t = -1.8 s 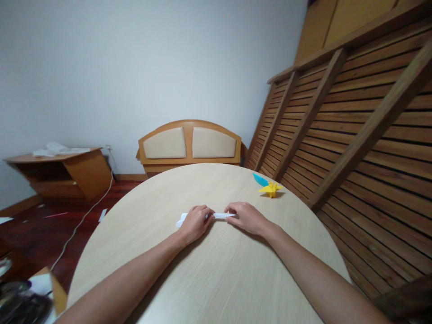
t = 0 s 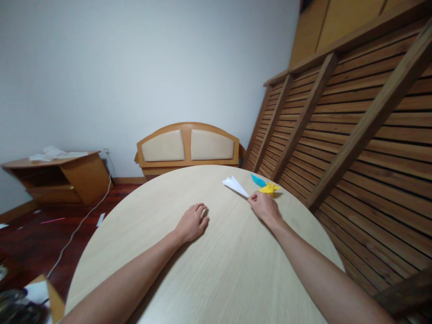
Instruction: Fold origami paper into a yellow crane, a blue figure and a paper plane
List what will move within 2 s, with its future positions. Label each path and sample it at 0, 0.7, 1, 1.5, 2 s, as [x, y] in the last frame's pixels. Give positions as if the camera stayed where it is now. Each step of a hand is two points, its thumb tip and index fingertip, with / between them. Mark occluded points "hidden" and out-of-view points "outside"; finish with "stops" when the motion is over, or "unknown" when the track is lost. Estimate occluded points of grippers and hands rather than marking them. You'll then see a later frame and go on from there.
white paper plane: [235, 185] [244, 186] stops
right hand: [252, 198]/[251, 201] [258, 200]/[259, 203] [258, 199]/[260, 201] [244, 200]/[246, 199] [222, 225]/[222, 207]

